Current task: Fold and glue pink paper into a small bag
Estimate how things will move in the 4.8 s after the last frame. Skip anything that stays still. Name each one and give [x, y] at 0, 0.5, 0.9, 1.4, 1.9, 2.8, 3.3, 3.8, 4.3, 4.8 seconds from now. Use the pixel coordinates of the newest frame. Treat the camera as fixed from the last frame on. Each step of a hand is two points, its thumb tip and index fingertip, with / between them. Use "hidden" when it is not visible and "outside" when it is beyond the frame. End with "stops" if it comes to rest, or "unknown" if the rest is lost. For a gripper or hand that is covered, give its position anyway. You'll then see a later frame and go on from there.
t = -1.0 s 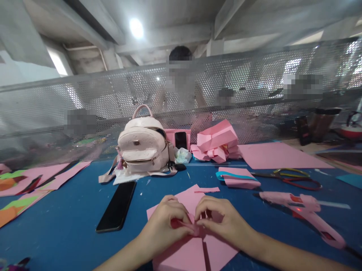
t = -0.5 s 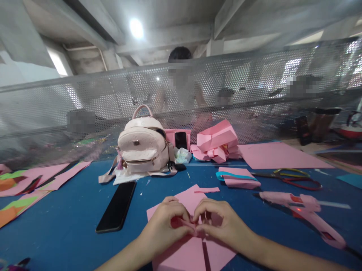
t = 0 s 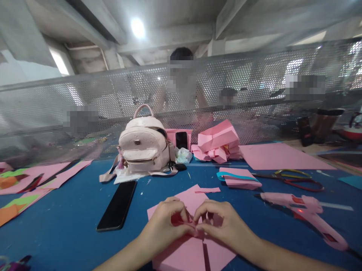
left hand: [197, 231]/[186, 227] [197, 232]/[183, 229] [196, 231]/[183, 229] [196, 230]/[182, 229] [194, 228]/[181, 228] [189, 218]/[195, 220] [186, 221]/[193, 223] [185, 217]/[191, 220] [187, 221]/[192, 225] [182, 208]/[185, 214]
right hand: [195, 228]/[195, 225] [193, 225]/[192, 228] [193, 223]/[193, 227] [192, 225]/[194, 229] [192, 223]/[193, 229] [193, 220]/[195, 222] [191, 223]/[195, 227] [192, 223]/[194, 225] [191, 225]/[196, 227] [192, 216]/[198, 221]

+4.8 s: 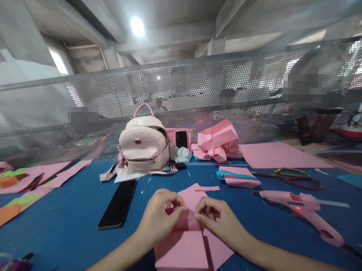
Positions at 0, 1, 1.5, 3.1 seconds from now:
folded pink paper bag: [183, 237] [193, 219] [193, 227] [194, 221]
pink hot glue gun: [301, 205] [301, 205] [301, 205] [293, 199]
left hand: [182, 206]/[185, 212] [180, 196]/[182, 205] [181, 203]/[169, 220] [176, 203]/[181, 209]
right hand: [192, 214]/[198, 219] [201, 194]/[205, 201] [199, 200]/[208, 209] [281, 204]/[277, 212]

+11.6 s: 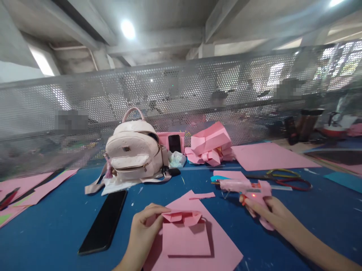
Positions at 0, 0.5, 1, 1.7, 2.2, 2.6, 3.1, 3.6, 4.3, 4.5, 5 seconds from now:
folded pink paper bag: [185, 233] [184, 233] [185, 232] [184, 231] [193, 258] [193, 262] [194, 267] outside outside stops
pink hot glue gun: [253, 191] [243, 202] [249, 209] stops
left hand: [164, 214]/[171, 213] [165, 214]/[171, 212] [165, 213]/[170, 211] [166, 214]/[170, 213] [183, 248]/[181, 240] [180, 246]/[179, 252] [177, 246]/[179, 258] [177, 246]/[179, 249] [178, 260]/[183, 266] [178, 261]/[183, 267] [176, 263]/[183, 268]
right hand: [243, 196]/[249, 216] [242, 208]/[241, 208] [281, 217]/[298, 229] [196, 209]/[194, 209] [203, 227]/[202, 236] [203, 233]/[201, 241] [203, 238]/[202, 248] [201, 243]/[202, 251] [199, 256]/[200, 264] [198, 257]/[199, 267] [199, 259]/[200, 268]

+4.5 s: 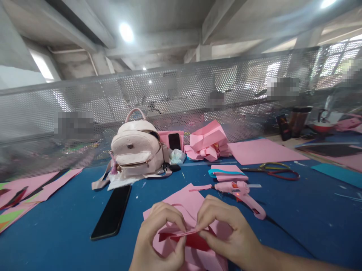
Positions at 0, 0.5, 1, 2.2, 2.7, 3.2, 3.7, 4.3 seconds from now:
folded pink paper bag: [193, 247] [194, 247] [194, 249] [194, 250] [195, 243] [197, 241] [197, 244] [198, 246]
left hand: [180, 232]/[184, 234] [178, 234]/[184, 234] [179, 236]/[187, 236] [180, 241]/[189, 239] [186, 227]/[187, 224] [182, 218]/[191, 219] [183, 221]/[196, 226] [186, 226]/[202, 228]
right hand: [197, 228]/[197, 234] [197, 229]/[198, 234] [196, 232]/[197, 237] [195, 232]/[197, 240] [196, 221]/[199, 226] [197, 210]/[201, 215] [200, 214]/[204, 221] [195, 225]/[200, 228]

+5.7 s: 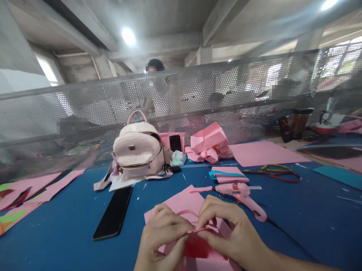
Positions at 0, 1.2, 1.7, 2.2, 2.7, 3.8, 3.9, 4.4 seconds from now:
folded pink paper bag: [197, 251] [197, 252] [199, 256] stops
left hand: [186, 231]/[199, 238] [189, 234]/[205, 234] [189, 240]/[208, 238] [192, 241]/[211, 238] [194, 243]/[210, 241] [190, 244]/[208, 242] stops
right hand: [196, 229]/[198, 233] [197, 232]/[198, 229] [208, 240]/[196, 228] [211, 240]/[194, 229] [210, 238]/[195, 230] [213, 240]/[197, 231] stops

